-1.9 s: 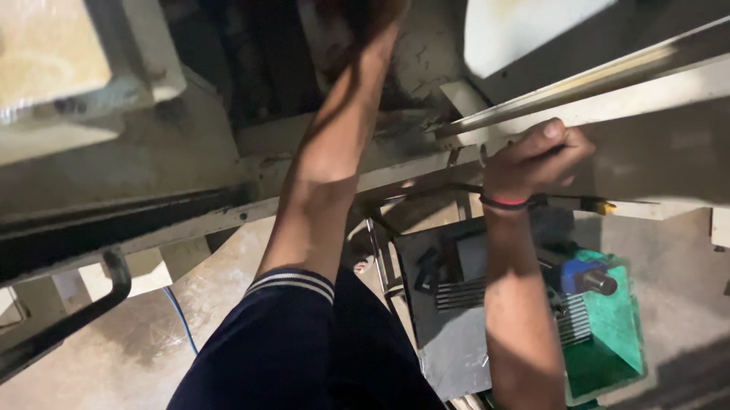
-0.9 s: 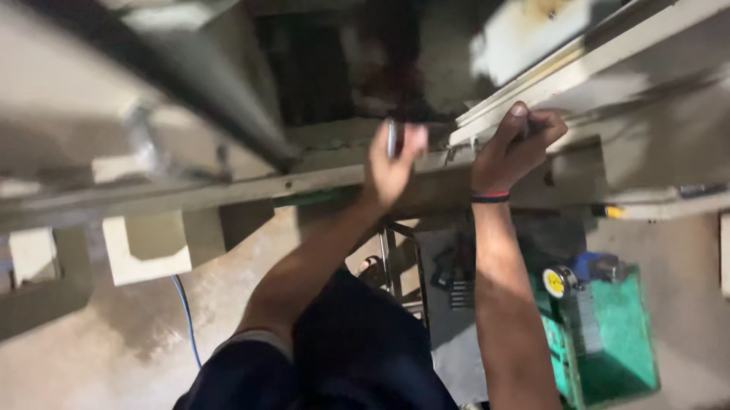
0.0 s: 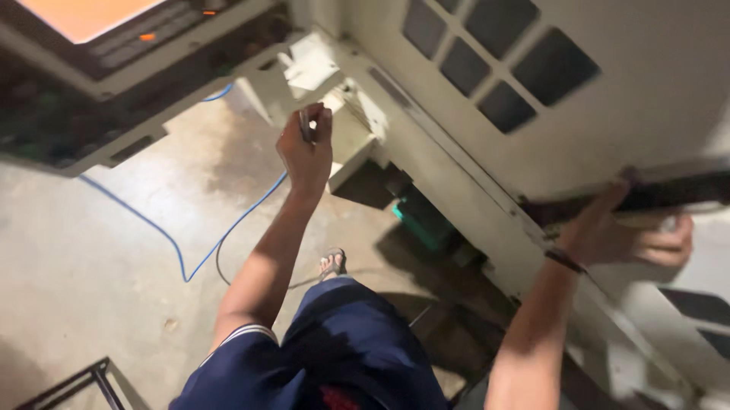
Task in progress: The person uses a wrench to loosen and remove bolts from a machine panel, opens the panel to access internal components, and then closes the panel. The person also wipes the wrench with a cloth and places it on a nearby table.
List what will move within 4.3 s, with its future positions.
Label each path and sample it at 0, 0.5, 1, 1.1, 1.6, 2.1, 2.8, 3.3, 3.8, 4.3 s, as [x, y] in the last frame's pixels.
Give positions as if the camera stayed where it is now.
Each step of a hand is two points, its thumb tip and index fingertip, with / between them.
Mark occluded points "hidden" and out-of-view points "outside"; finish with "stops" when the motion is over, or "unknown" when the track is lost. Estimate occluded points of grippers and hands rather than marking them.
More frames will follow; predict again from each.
polished steel rod: [306, 125] [261, 75] [254, 48] [251, 46] [274, 60] [300, 77] [638, 135] [613, 141] [605, 141] [521, 172]
beige sliding machine door with windows: [679, 290] [640, 254] [644, 250] [641, 247] [644, 242] [707, 231] [725, 257] [722, 266] [696, 273] [620, 327]
left hand: [329, 111]/[324, 108] [254, 74]/[240, 37] [240, 52]/[235, 27] [237, 46]/[233, 25] [223, 36]/[225, 18] [306, 69]/[299, 50] [663, 153]/[665, 133] [629, 156]/[637, 142] [617, 156]/[637, 141] [501, 189]/[522, 171]
right hand: [625, 187]/[685, 215] [656, 183]/[669, 187] [647, 169]/[676, 176] [646, 167]/[675, 173] [632, 147]/[666, 168] [625, 134]/[656, 148] [560, 147]/[615, 145] [524, 157]/[569, 137] [526, 172]/[592, 150] [496, 220]/[548, 208]

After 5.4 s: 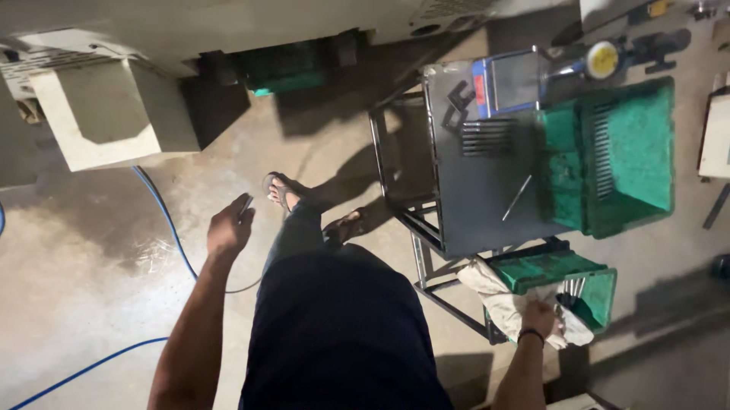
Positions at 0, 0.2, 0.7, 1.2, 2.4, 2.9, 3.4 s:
polished steel rod: [244, 206] [276, 186] hidden hidden hidden [470, 231] [498, 218]
off-white cloth rag: [519, 305] [535, 297] [496, 240] [503, 244] [475, 239] [497, 259] [463, 274]
left hand: [252, 209]/[246, 194] [289, 196]/[283, 181] [504, 278]/[526, 251] [476, 247]/[478, 218] [434, 261]/[434, 254] [469, 250]/[477, 248] [505, 229]/[504, 223]
right hand: [539, 289]/[543, 298] [580, 303]/[575, 301] [520, 261]/[509, 244] [523, 232]/[511, 214] [474, 229]/[482, 233] [501, 269]/[507, 274] [470, 250]/[484, 252]

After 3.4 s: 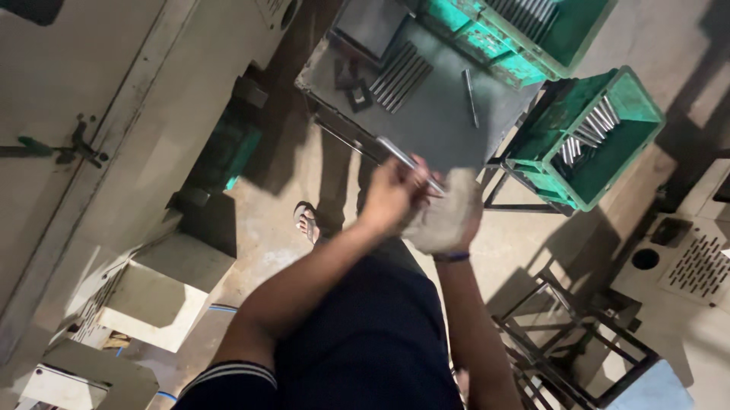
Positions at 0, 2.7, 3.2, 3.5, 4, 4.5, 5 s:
polished steel rod: [408, 163] hidden hidden hidden [418, 240] [404, 229] [400, 230]
off-white cloth rag: [447, 214] [513, 148] stops
right hand: [439, 187]/[455, 177] [437, 309]/[433, 301] [433, 306]/[432, 301] [433, 303]/[430, 295] [445, 232]/[445, 217] [421, 207]/[419, 202] [410, 195]/[404, 195]

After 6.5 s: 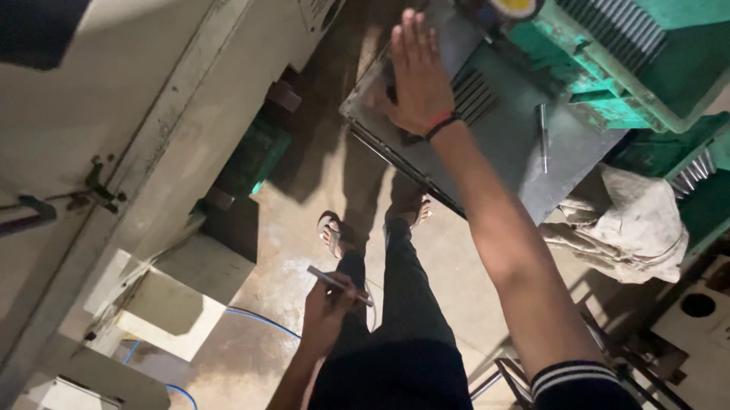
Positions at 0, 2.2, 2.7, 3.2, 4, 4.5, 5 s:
polished steel rod: [339, 285] hidden hidden hidden [278, 286] [318, 261] [377, 278]
black U-shaped snap gauge: hidden hidden hidden hidden [337, 146] [374, 213] [363, 284]
right hand: [369, 96]/[404, 28] [432, 305]/[430, 303] [433, 306]/[432, 306] [442, 276]/[444, 267] [335, 143]/[362, 118] [386, 197]/[390, 178] [385, 251]/[377, 239]

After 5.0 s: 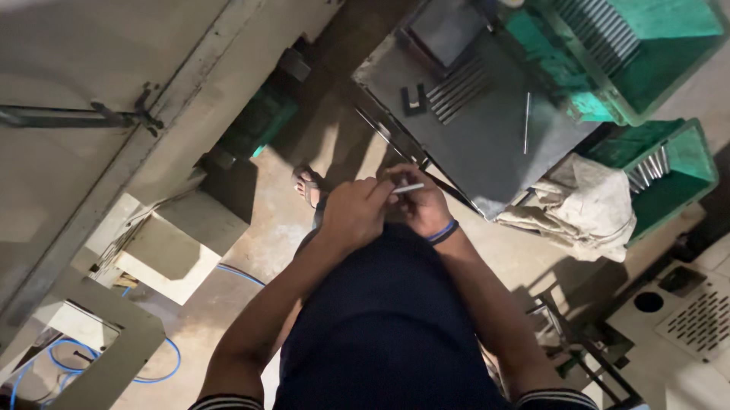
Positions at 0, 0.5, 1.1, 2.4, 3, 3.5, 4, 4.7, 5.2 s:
polished steel rod: [405, 189] [384, 201] [323, 200] [371, 190] [397, 196] [404, 213] [405, 215] [405, 211] [400, 207]
black U-shaped snap gauge: [399, 182] [387, 180] [392, 77] [397, 71] stops
black U-shaped snap gauge: [413, 100] [413, 100] hidden [404, 155] [416, 202] [393, 204] stops
left hand: [387, 204]/[388, 189] [394, 208]/[373, 206] [334, 203]/[319, 210] [363, 201]/[363, 191] [381, 213]/[384, 191] [387, 228]/[384, 216] [387, 228]/[384, 219] [388, 224]/[383, 219] [391, 222]/[380, 206]
right hand: [403, 183]/[396, 172] [396, 170]/[388, 165] [400, 88]/[408, 81] [412, 154]/[418, 147] [416, 182]/[412, 179] [400, 194]/[395, 196] [400, 196]/[396, 199] [399, 193]/[394, 195] [395, 189]/[390, 191]

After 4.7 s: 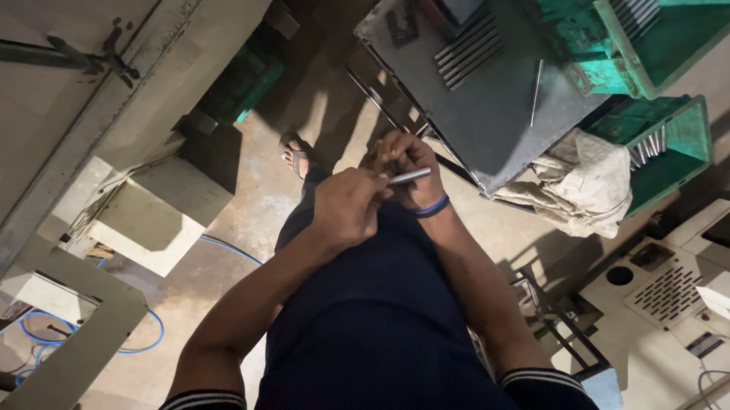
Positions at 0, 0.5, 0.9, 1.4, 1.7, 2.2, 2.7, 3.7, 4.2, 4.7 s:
polished steel rod: [407, 177] [401, 173] [387, 172] [367, 127] [363, 119] [416, 93] outside hidden hidden hidden
polished steel rod: [536, 92] [536, 92] [536, 92] [536, 92] [536, 92] [536, 92] [536, 92] [535, 75] [394, 135] hidden
black U-shaped snap gauge: [390, 170] [388, 169] [376, 171] [416, 91] [414, 54] [402, 43] stops
left hand: [388, 191]/[383, 185] [391, 188]/[379, 172] [398, 195]/[376, 175] [373, 144]/[363, 144] [372, 133]/[364, 138] [410, 117]/[409, 93] [416, 120]/[411, 90] [430, 137]/[429, 117] [399, 154]/[394, 145] [306, 161]/[303, 156]
right hand: [400, 157]/[394, 160] [396, 153]/[390, 156] [381, 161]/[372, 160] [413, 96]/[410, 82] [419, 58]/[428, 48] [418, 98]/[422, 78] outside [516, 82]/[524, 80] [413, 174]/[431, 140] [378, 194]/[386, 175]

